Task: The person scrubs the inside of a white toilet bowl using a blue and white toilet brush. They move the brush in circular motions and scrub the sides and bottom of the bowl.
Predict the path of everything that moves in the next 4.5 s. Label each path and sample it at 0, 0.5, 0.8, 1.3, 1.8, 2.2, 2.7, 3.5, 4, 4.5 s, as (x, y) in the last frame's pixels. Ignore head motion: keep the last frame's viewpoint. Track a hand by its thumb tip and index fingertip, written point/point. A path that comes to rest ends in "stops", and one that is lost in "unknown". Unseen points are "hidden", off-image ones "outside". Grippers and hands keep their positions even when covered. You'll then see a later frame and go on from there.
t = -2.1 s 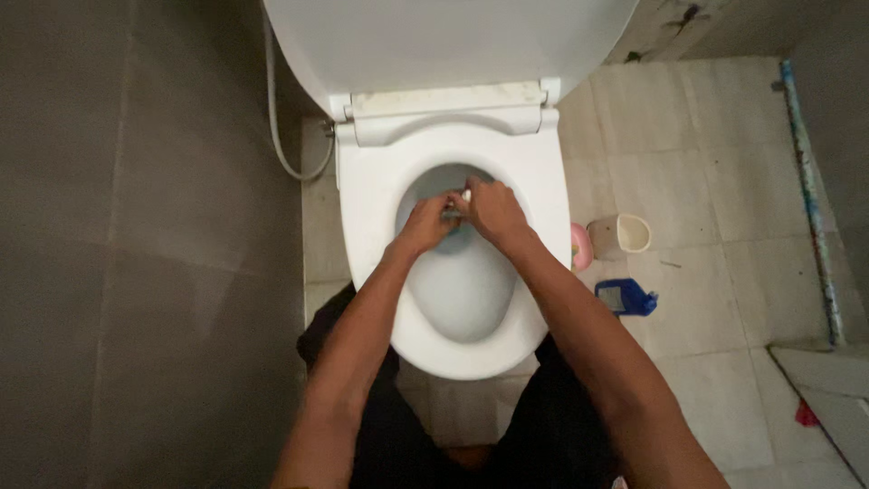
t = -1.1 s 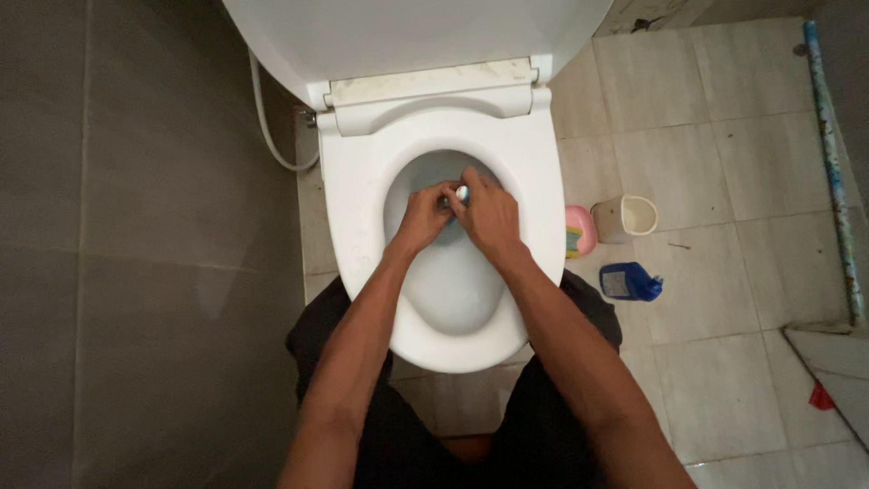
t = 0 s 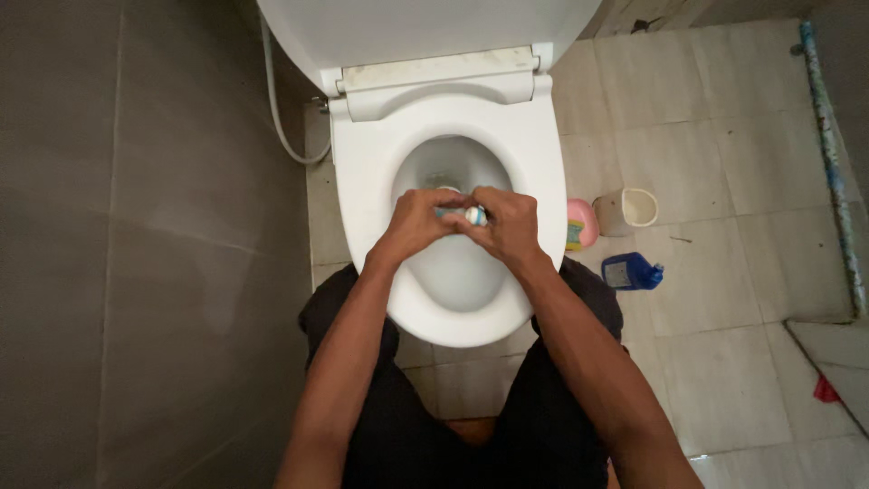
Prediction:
left hand: (464, 227)/(465, 201) (457, 218)/(464, 195) (461, 226)/(466, 202) (459, 228)/(468, 204) (467, 237)/(471, 211) (477, 214)/(474, 188) (476, 227)/(473, 207) (470, 225)/(467, 207) (470, 222)/(468, 198) (487, 239)/(482, 219)
right hand: (445, 218)/(469, 205) (440, 219)/(466, 208) (444, 224)/(471, 212) (440, 225)/(469, 213) (444, 225)/(472, 218) (454, 193)/(473, 198) (469, 195)/(475, 216) (457, 195)/(476, 220) (462, 188)/(478, 214) (475, 207)/(494, 234)

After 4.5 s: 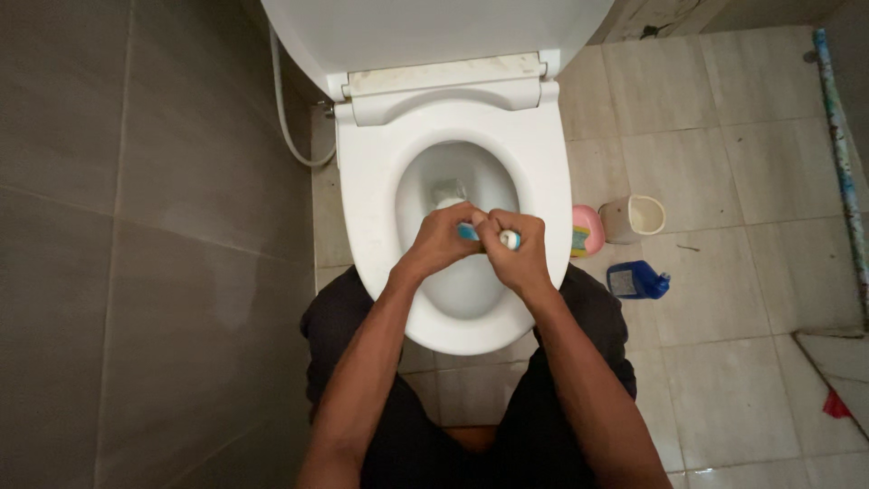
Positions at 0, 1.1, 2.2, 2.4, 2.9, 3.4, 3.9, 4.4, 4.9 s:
blue and white toilet brush: (468, 227) (461, 222) (467, 219) (469, 216) (456, 210) (463, 199) (462, 198) stops
left hand: (491, 248)/(486, 228) (473, 240)/(473, 224) (475, 246)/(478, 231) (483, 249)/(489, 233) (458, 230)/(469, 226) (474, 228)/(478, 214) (469, 226)/(474, 205) (474, 224)/(478, 210) (473, 229)/(478, 203)
right hand: (478, 217)/(497, 244) (467, 216)/(477, 233) (472, 227)/(471, 228) (478, 227)/(482, 238) (452, 225)/(452, 223) (460, 224)/(465, 231) (458, 223)/(467, 231) (472, 213)/(473, 224) (477, 219)/(475, 230)

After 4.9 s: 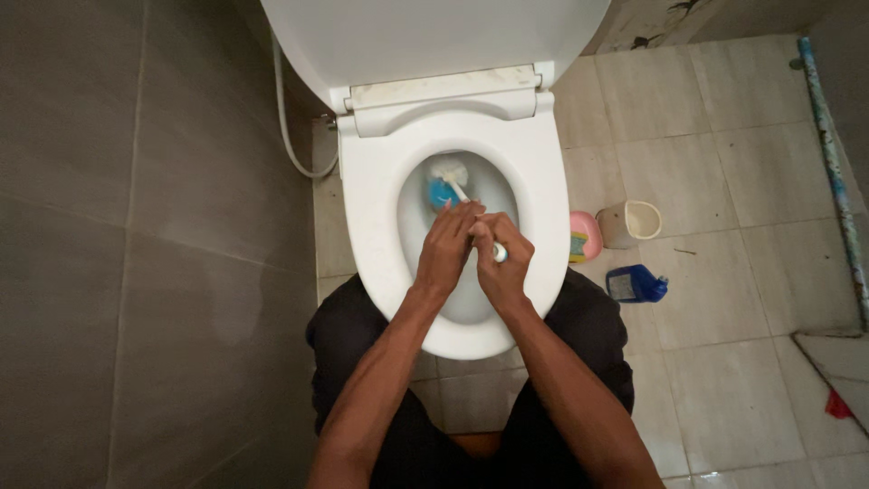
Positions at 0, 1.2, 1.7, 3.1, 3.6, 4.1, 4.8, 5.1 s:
blue and white toilet brush: (463, 197) (460, 200) (457, 202) (456, 212) (456, 210) (459, 219) (445, 239) (457, 218)
left hand: (473, 233)/(478, 208) (476, 232)/(481, 209) (483, 232)/(484, 210) (494, 241)/(492, 220) (490, 238)/(489, 215) (483, 243)/(490, 223) (509, 259)/(501, 238) (492, 245)/(493, 224)
right hand: (478, 222)/(476, 233) (491, 216)/(483, 233) (509, 213)/(499, 237) (535, 214)/(522, 246) (533, 212)/(517, 243) (497, 218)/(489, 241) (569, 222)/(541, 256) (516, 222)/(505, 251)

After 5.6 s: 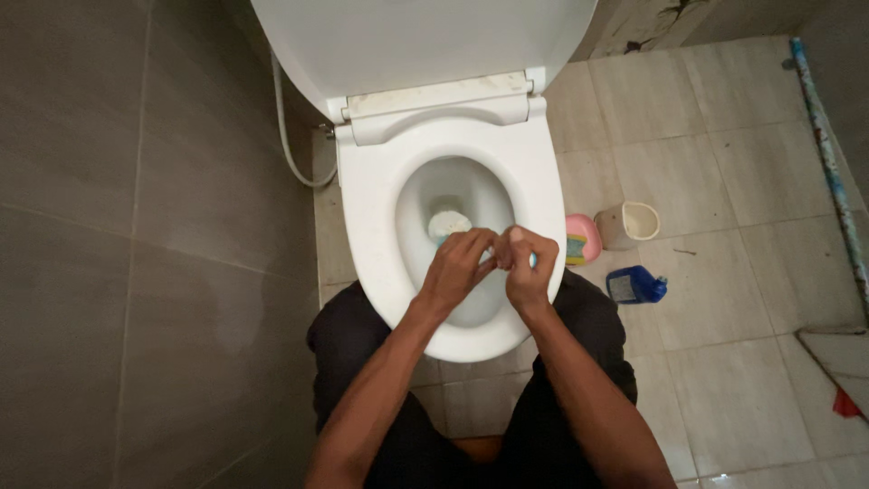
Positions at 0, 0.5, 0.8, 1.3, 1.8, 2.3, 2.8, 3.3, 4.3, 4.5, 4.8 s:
blue and white toilet brush: (455, 230) (455, 274) (450, 305) (453, 279) (452, 323) (452, 266) (450, 313) (452, 274) (453, 282) (457, 298) (461, 283)
left hand: (498, 259)/(494, 244) (491, 323)/(492, 297) (494, 345)/(484, 342) (491, 313)/(481, 313) (501, 358)/(478, 362) (488, 298)/(479, 300) (500, 349)/(475, 358) (486, 307)/(472, 312) (482, 307)/(474, 314) (486, 325)/(481, 334) (482, 313)/(479, 317)
right hand: (517, 230)/(510, 264) (506, 317)/(500, 344) (464, 371)/(468, 378) (483, 313)/(474, 321) (463, 373)/(469, 383) (470, 285)/(471, 299) (455, 366)/(464, 380) (460, 304)/(460, 316) (450, 314)/(450, 318) (437, 332)/(439, 339) (430, 315)/(433, 322)

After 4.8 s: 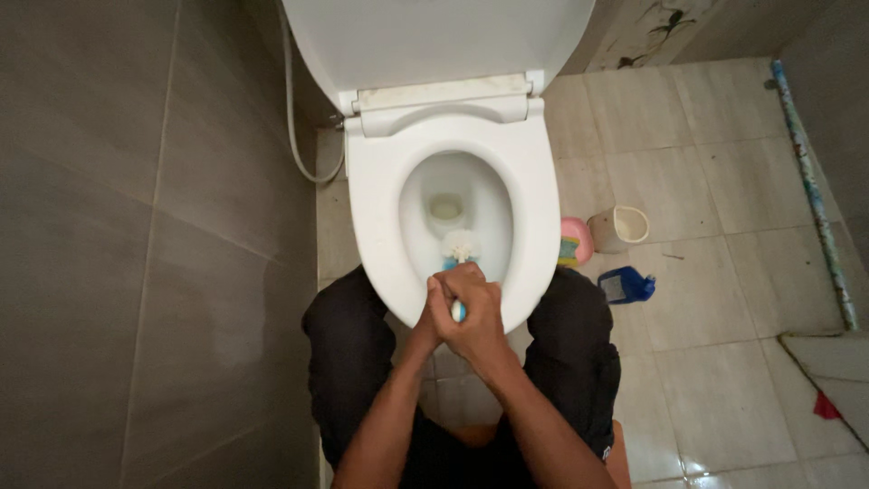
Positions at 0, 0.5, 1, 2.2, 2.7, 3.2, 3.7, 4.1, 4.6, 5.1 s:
blue and white toilet brush: (462, 258) (464, 262) (474, 251) (486, 215) (486, 218) (495, 231) (453, 206) (463, 206) (462, 234) (451, 212)
left hand: (481, 289)/(478, 293) (459, 308)/(459, 295) (448, 294)/(460, 292) (464, 276)/(471, 291) (469, 258)/(473, 260) (500, 268)/(494, 273) (471, 237)/(471, 234) (486, 238)/(486, 226) (486, 269)/(485, 257) (464, 241)/(464, 244)
right hand: (433, 284)/(435, 292) (421, 295)/(436, 314) (420, 285)/(436, 302) (444, 249)/(449, 253) (430, 250)/(442, 262) (439, 280)/(451, 287) (448, 230)/(455, 241) (449, 246)/(463, 257) (454, 275)/(463, 287) (437, 228)/(452, 245)

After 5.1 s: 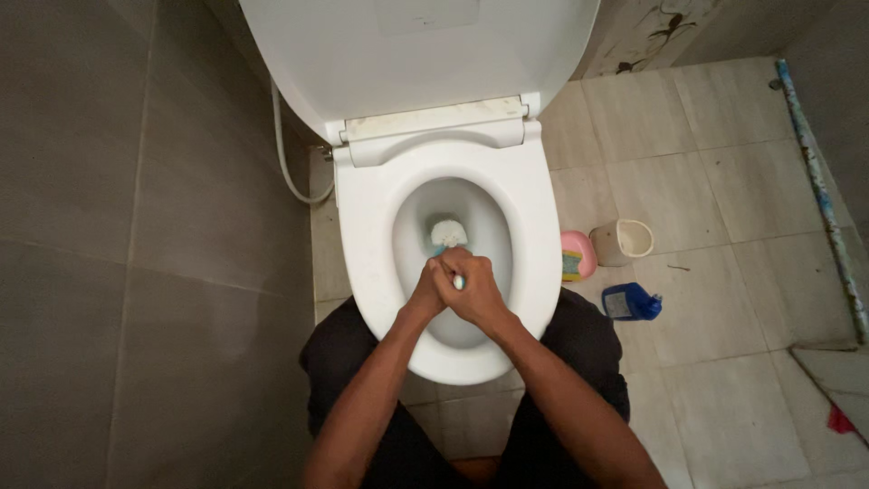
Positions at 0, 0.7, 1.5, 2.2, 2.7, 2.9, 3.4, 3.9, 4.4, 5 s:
blue and white toilet brush: (449, 243) (453, 260) (454, 258) (451, 248) (453, 260) (457, 259) (452, 249) (456, 261) (451, 252) (451, 254)
left hand: (465, 271)/(465, 274) (470, 288)/(464, 293) (478, 290)/(468, 293) (466, 273)/(462, 278) (483, 295)/(469, 298) (483, 294)/(471, 296) (471, 274)/(471, 273) (483, 296)/(469, 302) (472, 278)/(468, 276) (473, 278)/(466, 284)
right hand: (435, 265)/(451, 282) (440, 300)/(455, 311) (447, 295)/(462, 310) (440, 275)/(442, 281) (454, 301)/(454, 299) (452, 300)/(459, 309) (441, 275)/(447, 282) (451, 308)/(466, 323) (445, 279)/(455, 290) (445, 282)/(457, 300)

